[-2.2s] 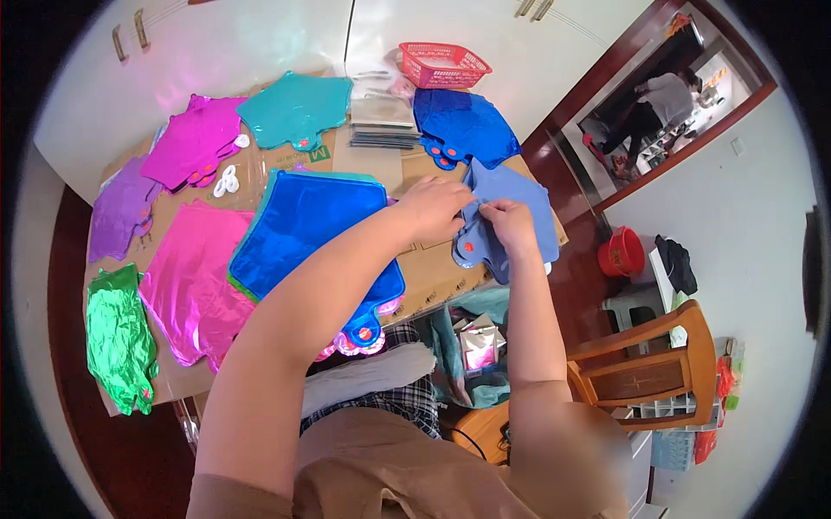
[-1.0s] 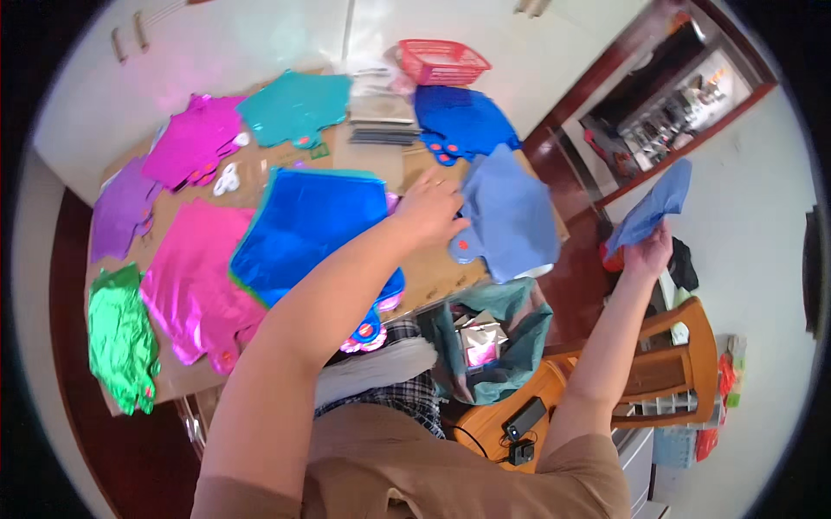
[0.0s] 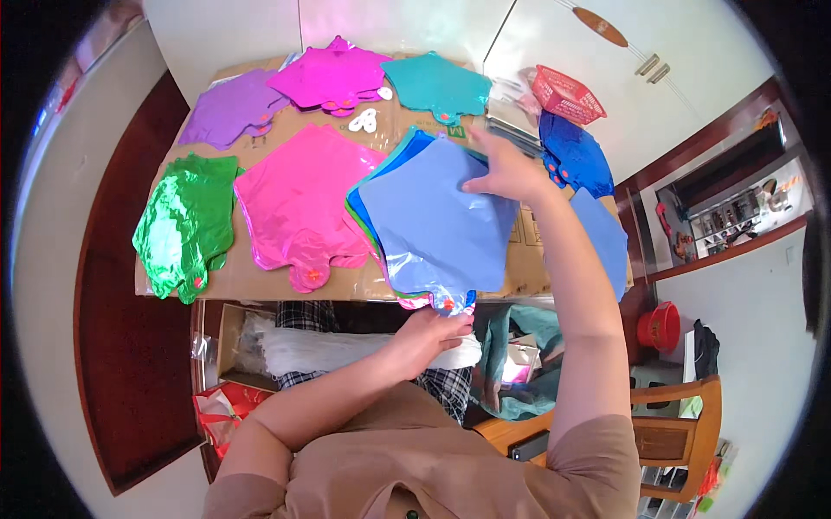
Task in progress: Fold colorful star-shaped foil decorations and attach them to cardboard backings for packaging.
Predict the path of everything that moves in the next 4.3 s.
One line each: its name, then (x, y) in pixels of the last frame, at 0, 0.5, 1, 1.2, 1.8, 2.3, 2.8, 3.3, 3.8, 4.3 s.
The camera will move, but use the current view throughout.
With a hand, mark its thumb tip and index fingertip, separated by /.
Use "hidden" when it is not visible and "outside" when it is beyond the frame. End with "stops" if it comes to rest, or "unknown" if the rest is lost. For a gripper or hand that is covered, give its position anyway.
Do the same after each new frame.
light blue star foil balloon: (439, 218) (434, 242) (435, 249) (436, 248) (443, 248) (451, 263) (449, 256) (450, 261) (446, 262) (454, 263)
stack of multicolored star foil balloons: (428, 218) (432, 244) (434, 251) (434, 250) (442, 249) (450, 263) (447, 256) (449, 262) (446, 263) (455, 264)
left hand: (461, 314)/(468, 310) (451, 322)/(457, 323) (446, 322)/(453, 326) (448, 320)/(453, 324) (447, 302)/(451, 313) (449, 314)/(461, 327) (454, 330)/(462, 338) (452, 331)/(457, 340) (468, 334)/(473, 352) (468, 334)/(472, 343)
right hand: (471, 184)/(472, 129) (474, 213)/(476, 188) (495, 191)/(497, 177) (514, 190)/(513, 185) (521, 213)/(530, 207) (509, 271)/(503, 261) (501, 268)/(499, 256) (513, 242)/(510, 228) (430, 169)/(460, 175) (453, 177)/(460, 182)

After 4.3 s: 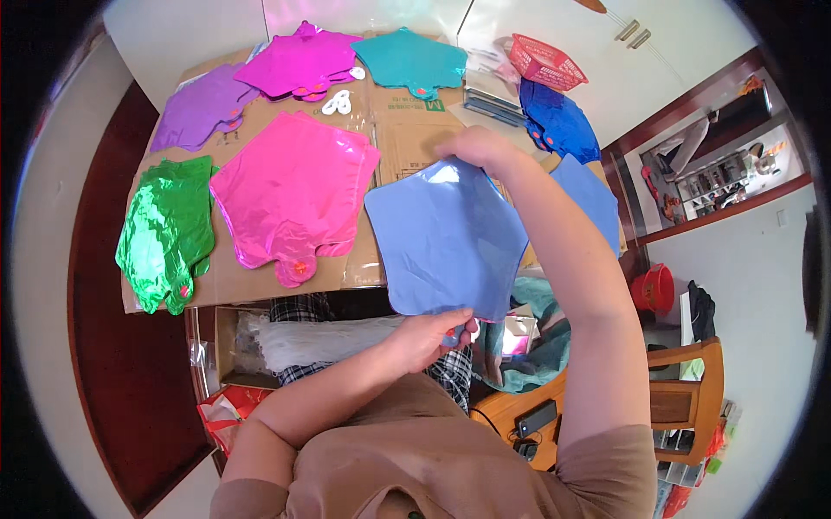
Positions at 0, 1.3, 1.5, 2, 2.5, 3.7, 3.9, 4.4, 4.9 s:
light blue star foil balloon: (448, 240) (448, 235) (445, 236) (449, 229) (454, 224) (457, 245) (459, 232) (477, 241) (483, 240)
stack of multicolored star foil balloons: (448, 240) (448, 235) (445, 236) (449, 229) (454, 224) (453, 237) (455, 224) (460, 230) (466, 227)
left hand: (468, 311)/(472, 320) (453, 292)/(464, 297) (458, 292)/(468, 298) (464, 292)/(468, 297) (465, 283)/(472, 293) (473, 284)/(475, 300) (471, 281)/(474, 291) stops
right hand: (440, 151)/(448, 157) (460, 159)/(450, 153) (456, 159)/(445, 151) (455, 155)/(448, 148) (460, 150)/(453, 145) (404, 217)/(389, 218) (416, 183)/(404, 183) (452, 205)/(446, 196) (454, 203)/(450, 195)

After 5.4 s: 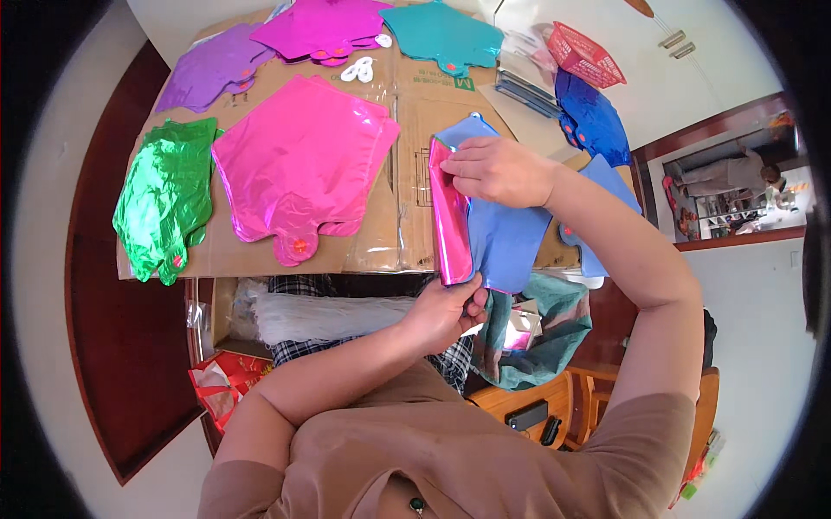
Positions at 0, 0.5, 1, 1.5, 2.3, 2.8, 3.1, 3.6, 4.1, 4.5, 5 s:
light blue star foil balloon: (503, 234) (499, 235) (500, 233) (498, 232) (498, 218) (500, 211) (490, 203) (471, 137) (472, 135) (495, 206) (501, 211)
stack of multicolored star foil balloons: (484, 217) (484, 219) (483, 219) (482, 217) (484, 214) (485, 211) (477, 210) (465, 202) (463, 208) (481, 210) (485, 212)
left hand: (479, 272)/(478, 284) (429, 315)/(422, 312) (439, 214)/(442, 178) (438, 240)/(454, 178) (435, 240)/(457, 172) (435, 243)/(459, 173) (435, 243)/(454, 170) (441, 243)/(457, 155) (439, 242)/(458, 150) (437, 244)/(460, 163) (436, 241)/(457, 168)
right hand: (471, 191)/(467, 181) (471, 192)/(463, 180) (471, 192)/(468, 185) (500, 194)/(496, 180) (536, 202)/(525, 205) (530, 196)/(529, 193) (514, 189)/(521, 190) (451, 210)/(468, 195) (445, 222)/(465, 167) (512, 195)/(521, 184) (541, 202)/(539, 210)

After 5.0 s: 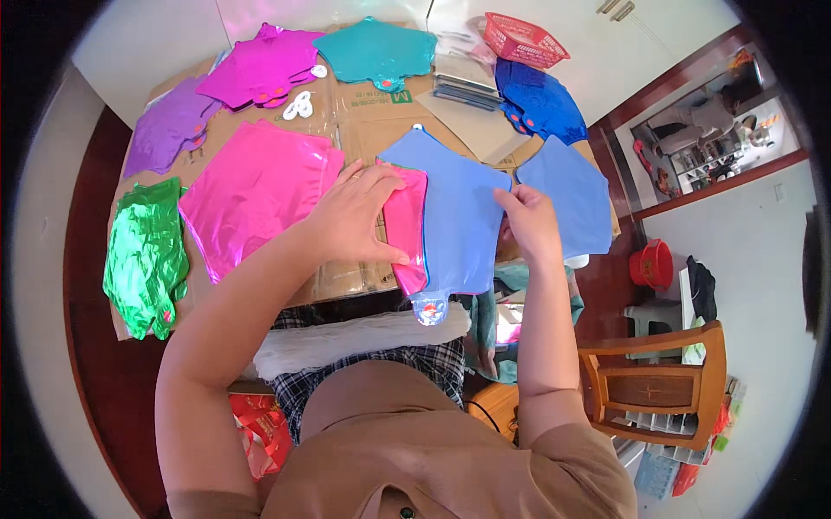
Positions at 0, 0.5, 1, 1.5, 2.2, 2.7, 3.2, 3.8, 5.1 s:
light blue star foil balloon: (457, 214) (411, 145) (410, 148) (412, 147) (410, 148) (412, 148) (410, 148) (413, 134) (468, 117)
stack of multicolored star foil balloons: (441, 218) (418, 219) (416, 221) (417, 222) (416, 223) (418, 219) (421, 223) (418, 218) (431, 215)
left hand: (398, 256)/(405, 182) (398, 255)/(399, 159) (402, 257)/(407, 172) (400, 254)/(409, 170) (408, 265)/(404, 190) (416, 275)/(405, 193) (412, 249)/(406, 193) (410, 237)/(401, 177) (405, 222)/(420, 206)
right hand: (496, 197)/(497, 204) (408, 202)/(421, 203) (415, 219)/(406, 203) (409, 225)/(409, 192) (413, 224)/(424, 169) (415, 274)/(426, 210) (447, 199)/(449, 198) (422, 204)/(422, 204) (470, 217)/(446, 206)

